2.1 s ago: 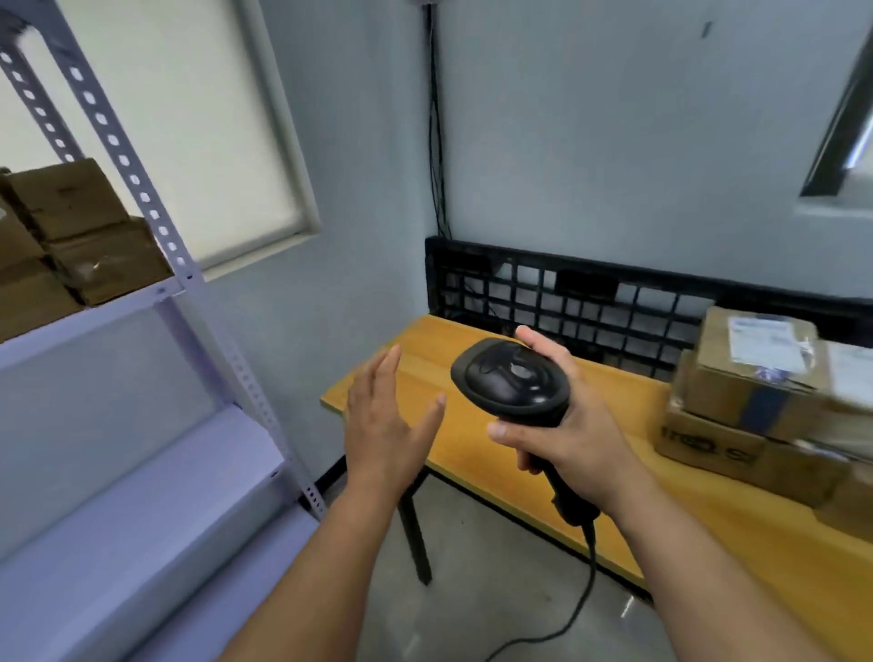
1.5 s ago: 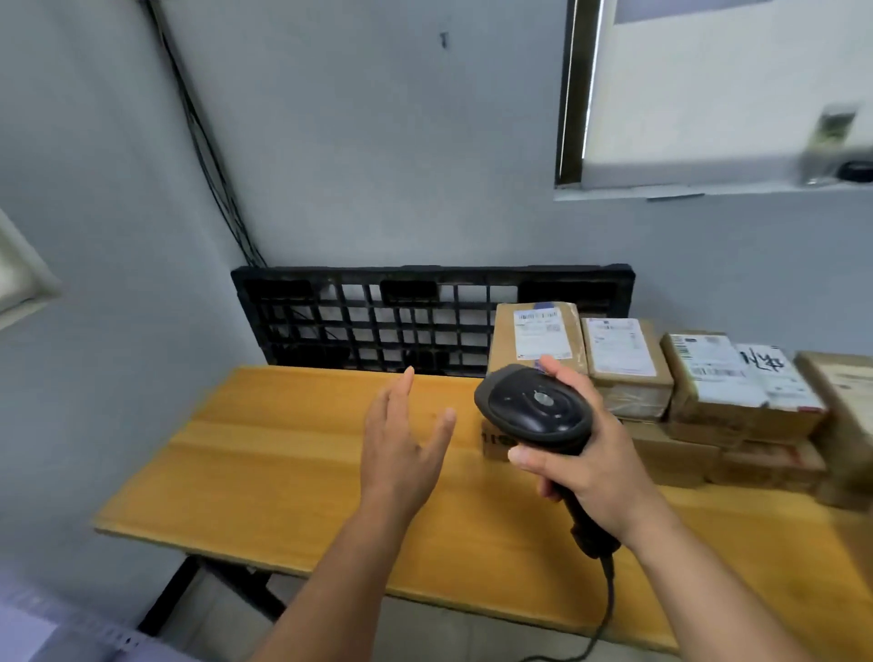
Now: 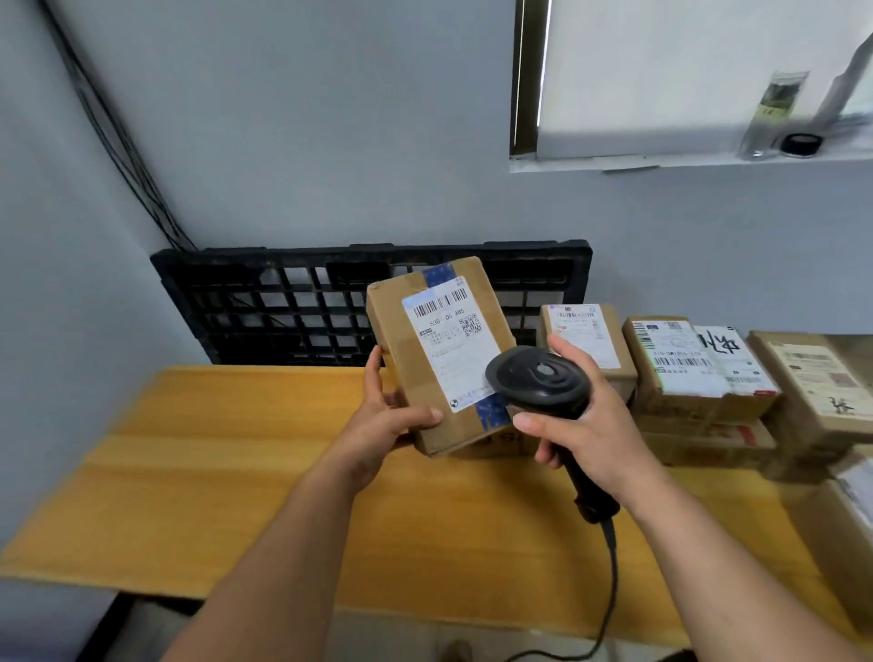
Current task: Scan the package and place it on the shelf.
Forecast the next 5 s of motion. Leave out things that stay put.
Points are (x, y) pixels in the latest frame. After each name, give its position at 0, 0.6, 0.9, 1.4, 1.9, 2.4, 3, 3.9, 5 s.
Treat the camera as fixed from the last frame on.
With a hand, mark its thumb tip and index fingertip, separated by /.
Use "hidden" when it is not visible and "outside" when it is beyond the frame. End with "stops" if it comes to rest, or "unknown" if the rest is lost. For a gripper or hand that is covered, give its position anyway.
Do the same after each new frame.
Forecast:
black handheld barcode scanner: (548, 399) (506, 563) (393, 638) outside hidden hidden hidden hidden hidden
cardboard box with blue tape: (443, 355) (321, 470) (226, 502) outside outside hidden hidden hidden hidden
left hand: (437, 423)/(385, 347) (334, 568)/(222, 442) (236, 617)/(102, 492) outside outside unknown
right hand: (512, 425)/(542, 332) outside/(468, 401) outside/(354, 479) outside unknown

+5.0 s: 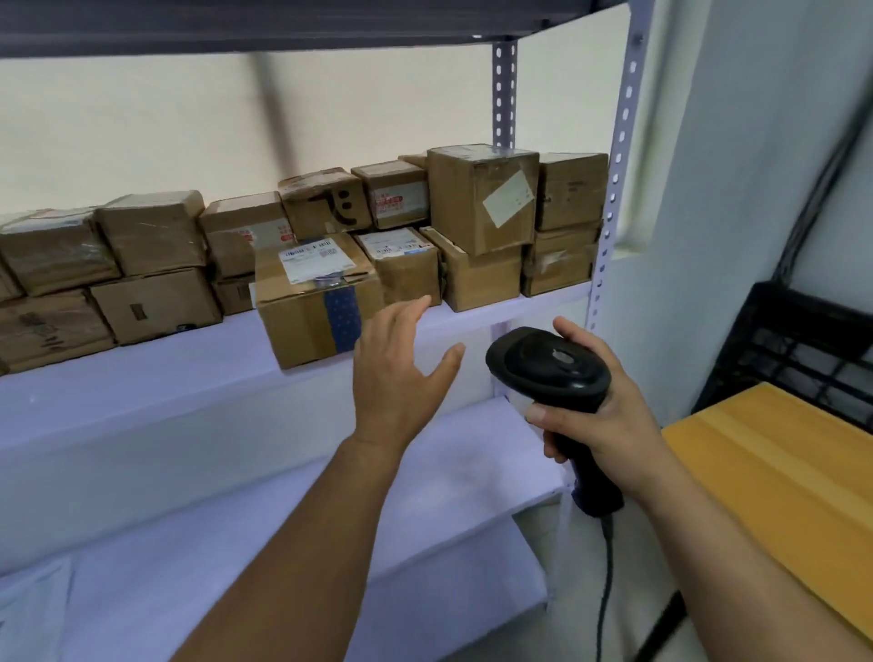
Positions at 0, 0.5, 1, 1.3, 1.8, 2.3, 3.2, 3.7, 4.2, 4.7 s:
black handheld barcode scanner: (557, 388) (817, 561) outside hidden hidden hidden outside hidden hidden hidden
left hand: (460, 342)/(426, 302) (668, 490)/(631, 434) outside outside outside outside outside outside outside outside
right hand: (529, 417)/(550, 324) (752, 584)/(817, 472) outside unknown

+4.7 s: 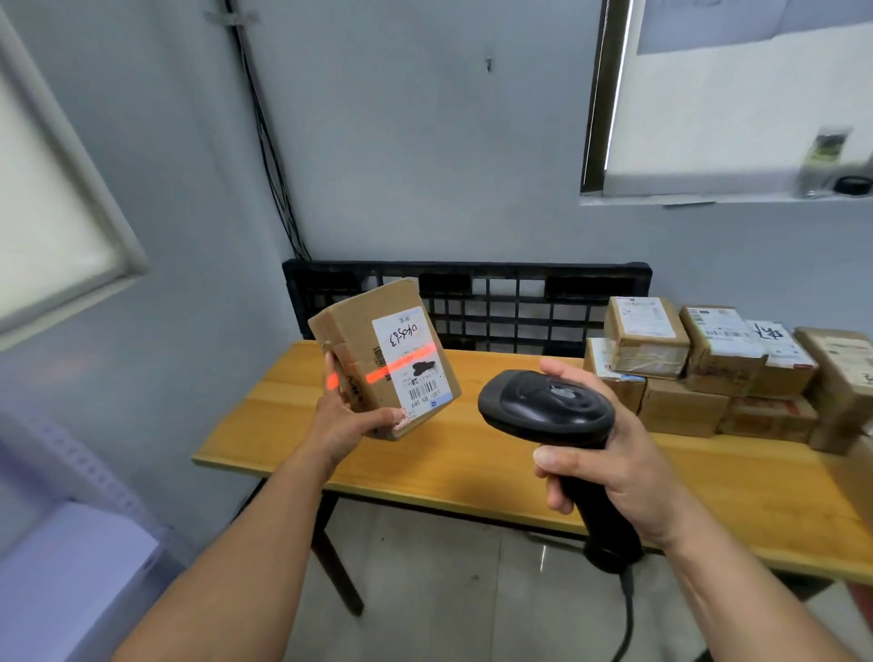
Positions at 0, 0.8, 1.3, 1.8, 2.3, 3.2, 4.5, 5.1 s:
black handheld barcode scanner: (561, 429) (338, 592) (320, 642) (267, 650) outside outside (154, 511) (527, 463)
cardboard box with black lettering and hand-numbered label: (386, 358) (174, 416) (98, 450) outside outside outside outside hidden
left hand: (403, 423)/(332, 351) (201, 494)/(152, 397) (146, 524)/(47, 439) (42, 581)/outside outside outside (36, 545)/outside (420, 469)/(369, 425)
right hand: (527, 468)/(534, 360) (280, 661)/(337, 486) outside/(304, 519) outside/(241, 520) outside outside (112, 581)/(126, 436) (497, 512)/(506, 390)

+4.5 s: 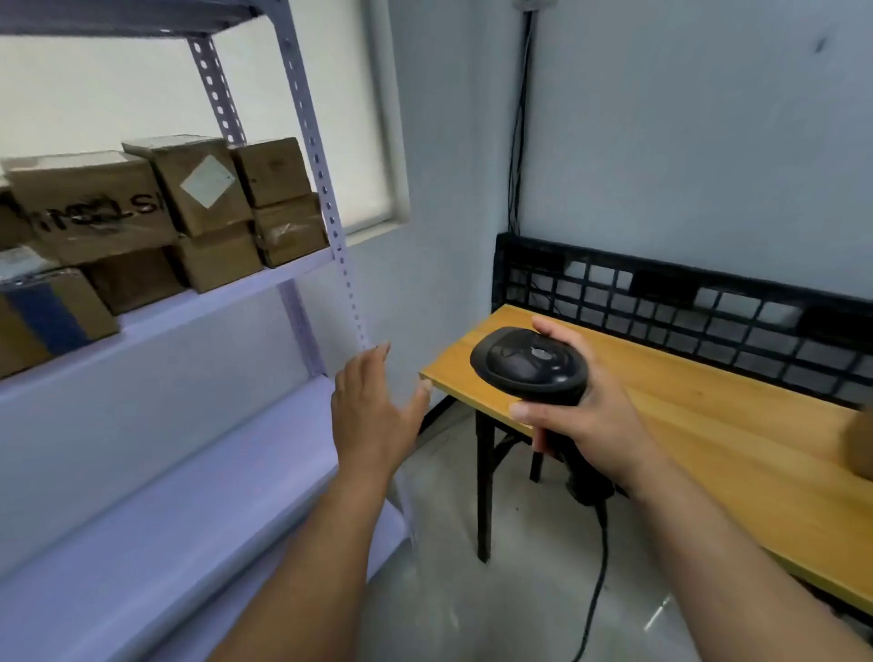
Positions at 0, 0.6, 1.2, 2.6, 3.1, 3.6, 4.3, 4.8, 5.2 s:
black handheld barcode scanner: (540, 382) outside outside outside outside outside outside (560, 417) (364, 385)
small clear-taped box with purple-marked label: outside outside outside outside (864, 361) (748, 378) (593, 368) (403, 353) (199, 274)
left hand: (425, 382)/(383, 344) (713, 440)/(660, 385) outside outside (864, 403)/(811, 317) (753, 429)/(699, 331) (599, 421)/(542, 325) (416, 406)/(349, 308) (222, 338)/(113, 239)
right hand: (509, 418)/(526, 324) (867, 496)/outside outside outside outside outside (845, 489)/(830, 368) (507, 459)/(552, 342) (321, 428)/(362, 307)

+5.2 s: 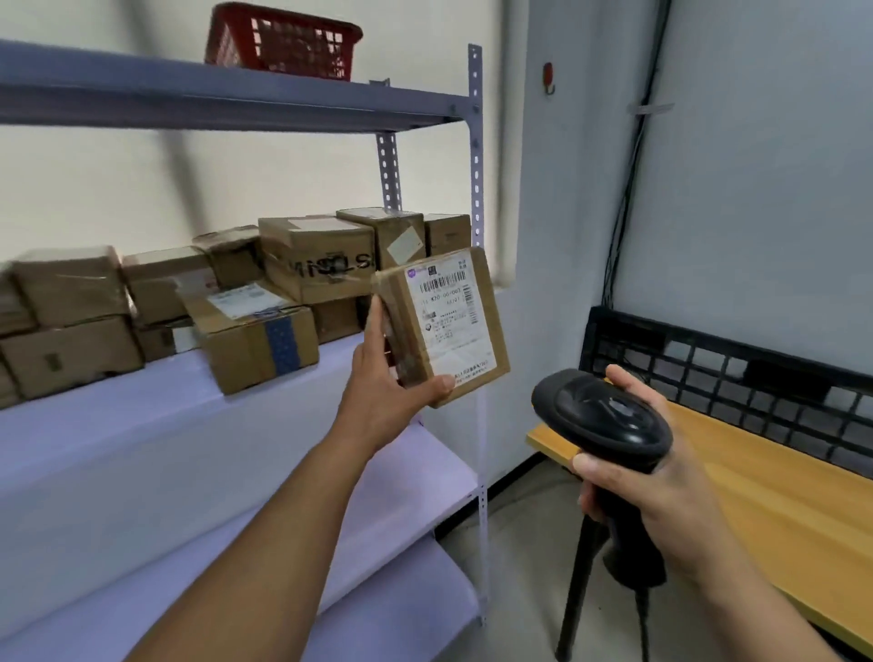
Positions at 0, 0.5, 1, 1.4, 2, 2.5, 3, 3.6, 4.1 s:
black handheld barcode scanner: (612, 440) (440, 421) (438, 412) (470, 418) (701, 506) outside outside outside outside
small clear-taped box with purple-marked label: (441, 325) (216, 240) (244, 274) stops
left hand: (459, 381)/(379, 290) (220, 276)/(168, 244) (242, 281)/(189, 242) (258, 311)/(185, 252) (568, 499)/(513, 436) outside/(872, 518) outside outside outside
right hand: (575, 474)/(601, 369) (405, 456)/(432, 360) (406, 446)/(433, 355) (442, 450)/(465, 359) (669, 540)/(679, 432) outside outside outside outside

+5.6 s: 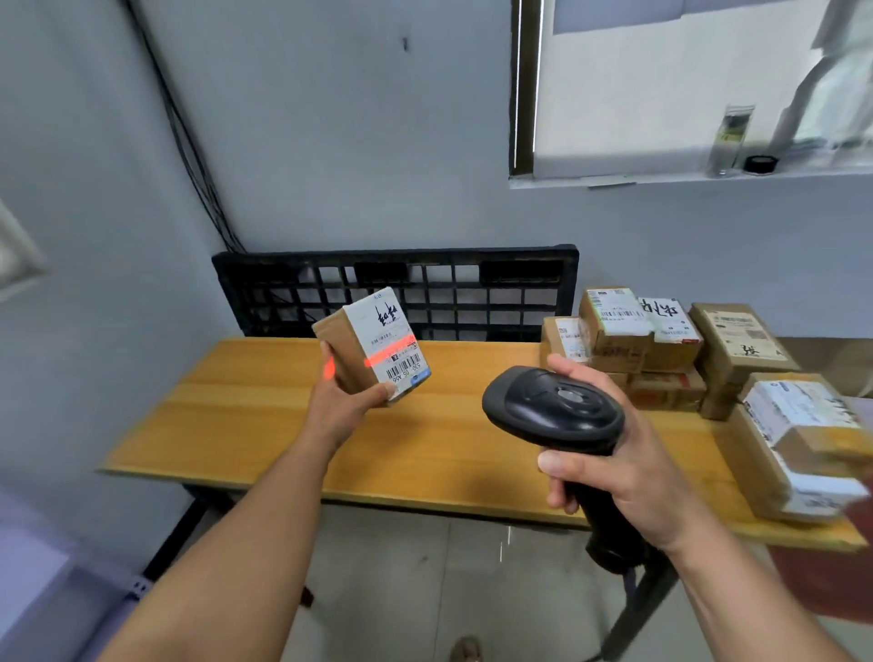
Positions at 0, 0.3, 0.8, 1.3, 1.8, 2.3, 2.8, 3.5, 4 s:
black handheld barcode scanner: (567, 430) (533, 499) (435, 511) outside outside hidden hidden hidden outside
small narrow box with handwritten white and blue label: (372, 347) (291, 390) (183, 417) outside hidden hidden hidden hidden hidden
left hand: (394, 391)/(324, 342) (320, 435)/(231, 386) (218, 469)/(114, 417) outside unknown
right hand: (540, 469)/(544, 360) (499, 571)/(495, 414) (395, 588)/(406, 422) outside outside unknown

